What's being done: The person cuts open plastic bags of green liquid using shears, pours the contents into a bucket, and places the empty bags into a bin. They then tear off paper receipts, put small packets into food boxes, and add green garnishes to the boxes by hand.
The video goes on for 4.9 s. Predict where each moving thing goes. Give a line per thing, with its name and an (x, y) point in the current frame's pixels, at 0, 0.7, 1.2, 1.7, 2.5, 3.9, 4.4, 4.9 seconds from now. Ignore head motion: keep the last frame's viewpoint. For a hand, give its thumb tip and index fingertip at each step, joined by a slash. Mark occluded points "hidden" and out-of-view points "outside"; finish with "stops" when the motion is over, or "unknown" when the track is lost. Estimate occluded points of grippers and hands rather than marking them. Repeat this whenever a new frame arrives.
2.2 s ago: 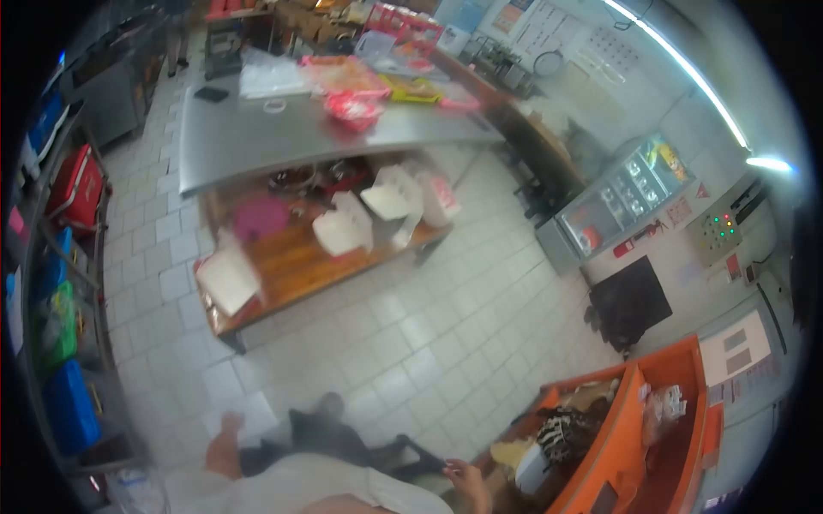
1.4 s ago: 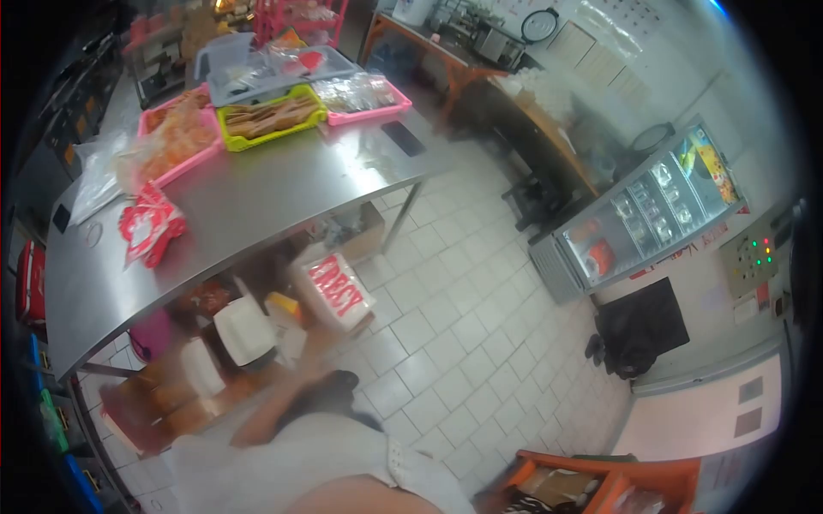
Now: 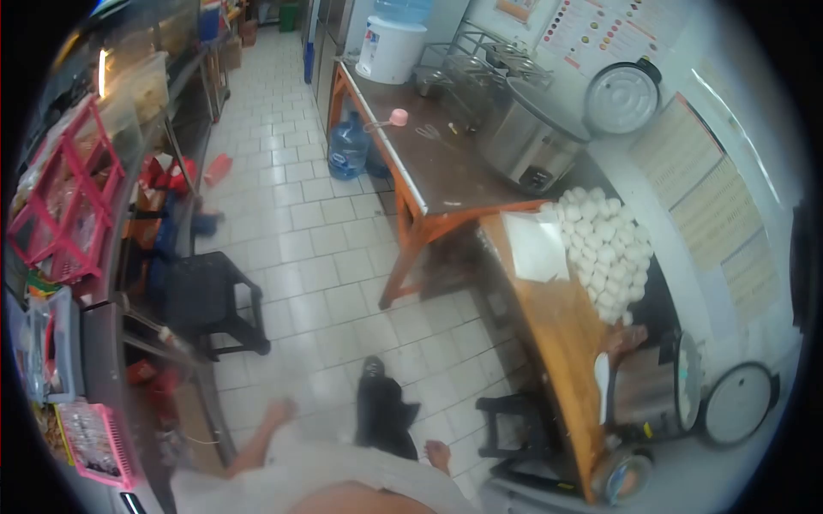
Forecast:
metal shears: (430, 132) (430, 132) (448, 151) outside hidden hidden hidden hidden
left hand: (297, 409)/(292, 404) (425, 140)/(427, 135) (425, 161)/(423, 154) outside unknown
right hand: (428, 442)/(426, 440) (378, 389)/(376, 391) (343, 361)/(340, 367) outside unknown

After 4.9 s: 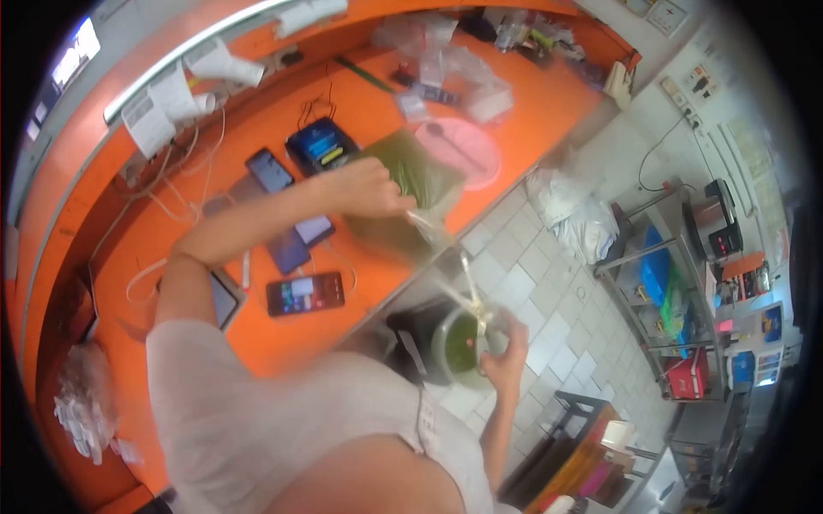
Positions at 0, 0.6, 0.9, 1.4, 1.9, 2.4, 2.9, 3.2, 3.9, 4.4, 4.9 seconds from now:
metal shears: (477, 306) (478, 221) (477, 220) (445, 206) (423, 206) (406, 198) (405, 179) (415, 165) (418, 131) stops
plastic bag of green liquid: (392, 227) (402, 239) (378, 234) (364, 241) (290, 230) (244, 217) (250, 188) (243, 170) (183, 89) (484, 271) (590, 394)
left hand: (400, 213)/(384, 204) (429, 191)/(437, 180) (434, 191)/(455, 176) (440, 195)/(443, 190) (352, 200)/(352, 157) (372, 191)/(377, 184) (378, 184)/(386, 183) (373, 176)/(381, 175) (358, 190)/(368, 195) (400, 226)/(409, 238) (529, 332)/(514, 326)
right hand: (487, 340)/(511, 306) (489, 260)/(506, 217) (486, 259)/(493, 222) (435, 244)/(451, 205) (427, 211)/(428, 191) (407, 218)/(406, 177) (404, 197)/(414, 174) (411, 186)/(428, 167) (432, 144)/(430, 132) (432, 326)/(475, 285) (447, 369)/(436, 351)

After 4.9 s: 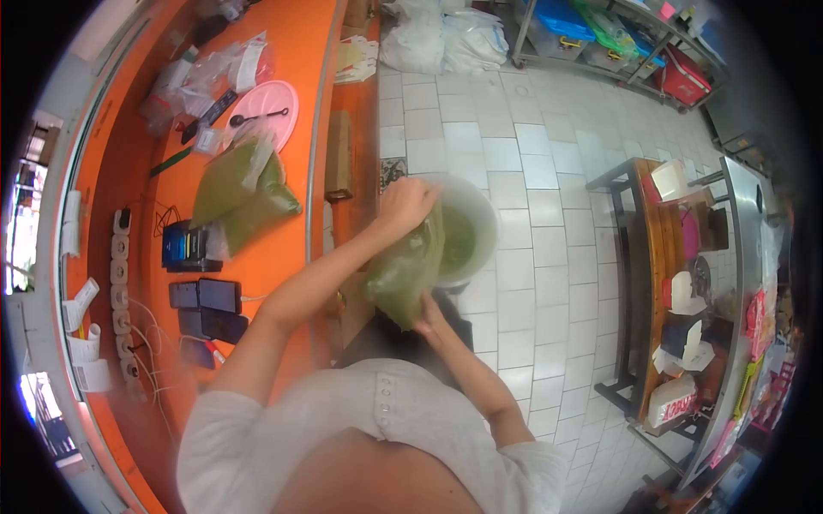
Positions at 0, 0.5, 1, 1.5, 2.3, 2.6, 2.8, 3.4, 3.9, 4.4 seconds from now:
plastic bag of green liquid: (405, 267) (421, 252) (433, 251) (432, 249) (449, 215) (437, 227) (431, 242) (412, 213) (252, 98) (262, 104)
left hand: (440, 189)/(425, 197) (437, 214)/(433, 231) (417, 237)/(428, 233) (410, 222)/(413, 217) (419, 217)/(418, 183) (442, 239)/(434, 249) (436, 239)/(441, 246) (402, 221)/(401, 209) (239, 167)/(209, 154) (175, 200)/(175, 198)
right hand: (417, 289)/(401, 281) (442, 253)/(434, 254) (455, 255)/(449, 260) (455, 255)/(458, 259) (487, 228)/(477, 224) (465, 263)/(445, 250) (440, 296)/(420, 287) (411, 218)/(412, 208) (252, 86)/(251, 80) (239, 146)/(237, 141)

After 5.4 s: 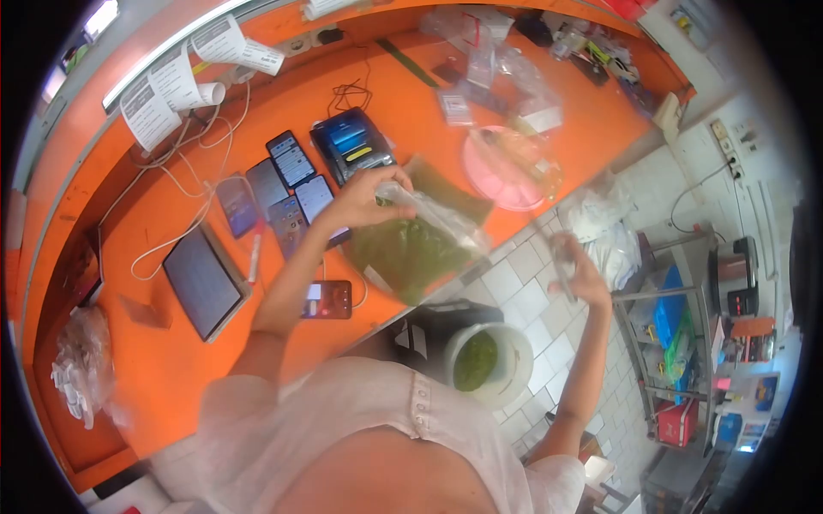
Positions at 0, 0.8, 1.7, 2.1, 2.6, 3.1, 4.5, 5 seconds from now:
metal shears: (563, 266) (495, 274) (501, 267) (484, 251) (464, 238) (457, 230) (525, 180) (497, 193)
plastic bag of green liquid: (409, 248) (415, 234) stops
left hand: (412, 214)/(407, 191) (424, 211)/(414, 211) (461, 241)/(459, 221) (460, 229)/(466, 221) (459, 212)/(459, 202) (467, 224)/(474, 211) (348, 235)/(358, 204) (368, 213)/(372, 206)
right hand: (543, 293)/(554, 240) (493, 315)/(513, 271) (507, 301)/(524, 263) (486, 271)/(504, 244) (465, 260)/(483, 218) (463, 247)/(473, 205) (521, 209)/(541, 191) (488, 242)/(492, 213)

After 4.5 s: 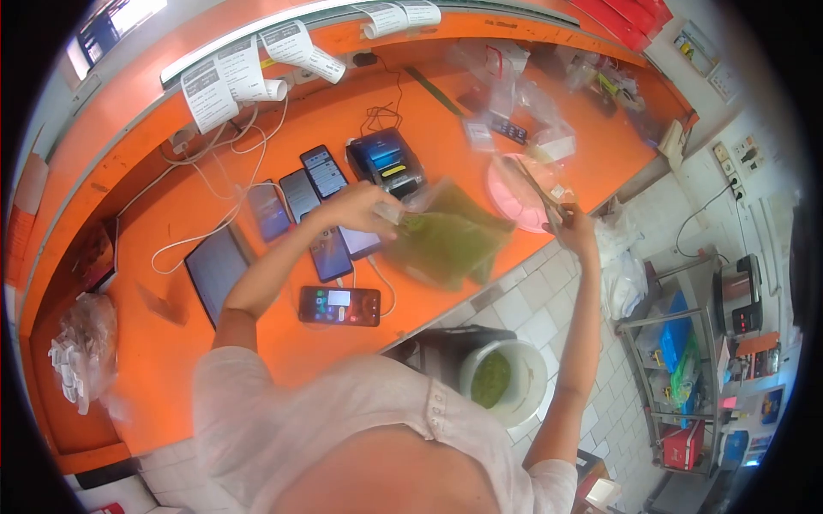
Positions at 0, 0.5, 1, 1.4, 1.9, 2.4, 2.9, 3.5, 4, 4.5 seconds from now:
metal shears: (545, 200) (517, 215) stops
plastic bag of green liquid: (438, 244) (444, 248) (468, 312) (479, 390) (508, 392) (489, 377) (507, 381) (527, 391) stops
left hand: (387, 241)/(397, 213) (406, 222)/(410, 217) (518, 295)/(512, 287) (512, 362)/(508, 359) (494, 380)/(491, 375) (495, 380)/(487, 380) (494, 374)/(490, 376) (533, 383)/(536, 375) (536, 373)/(531, 376) (519, 360)/(533, 354)
right hand: (542, 227)/(559, 211) (511, 258)/(515, 231) (459, 342)/(478, 318) (499, 415)/(490, 399) (527, 418)/(534, 418) (513, 370)/(515, 368) (529, 400)/(531, 403) (544, 410)/(548, 406) (521, 420)/(533, 419) (543, 430)/(548, 436)

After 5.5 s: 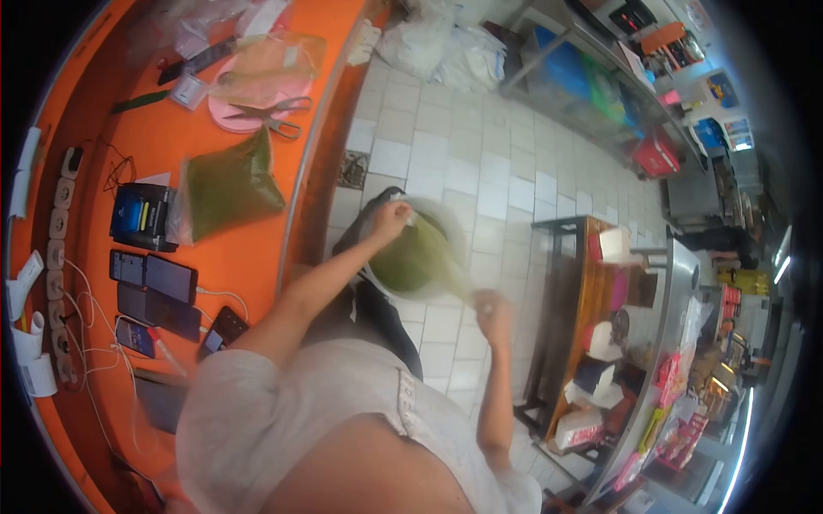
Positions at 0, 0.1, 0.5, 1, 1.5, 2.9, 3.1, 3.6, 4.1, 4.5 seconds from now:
metal shears: (269, 114) (269, 114) (269, 114) (269, 114) (269, 114) (280, 160) (265, 181) (261, 188) (266, 177) (246, 171)
plastic bag of green liquid: (438, 257) (452, 256) (412, 208) (285, 59) (264, 65) stops
plastic bag of green liquid: (230, 186) (230, 186) (230, 186) (230, 186) (233, 188) (195, 234) (195, 249) (196, 252) (202, 245) (203, 230)
left hand: (410, 215)/(408, 213) (411, 211)/(411, 210) (346, 168)/(346, 159) (210, 110)/(207, 101) (179, 190)/(166, 186) (169, 203)/(163, 201) (175, 218)/(166, 215) (184, 212)/(181, 205) (171, 208)/(171, 205) (164, 191)/(167, 183)
right hand: (483, 305)/(480, 302) (483, 309)/(481, 308) (430, 259)/(423, 242) (340, 36)/(324, 36) (287, 130)/(287, 120) (320, 190)/(287, 136) (304, 198)/(267, 156) (296, 200)/(271, 164) (305, 180)/(277, 151) (278, 183)/(258, 148)

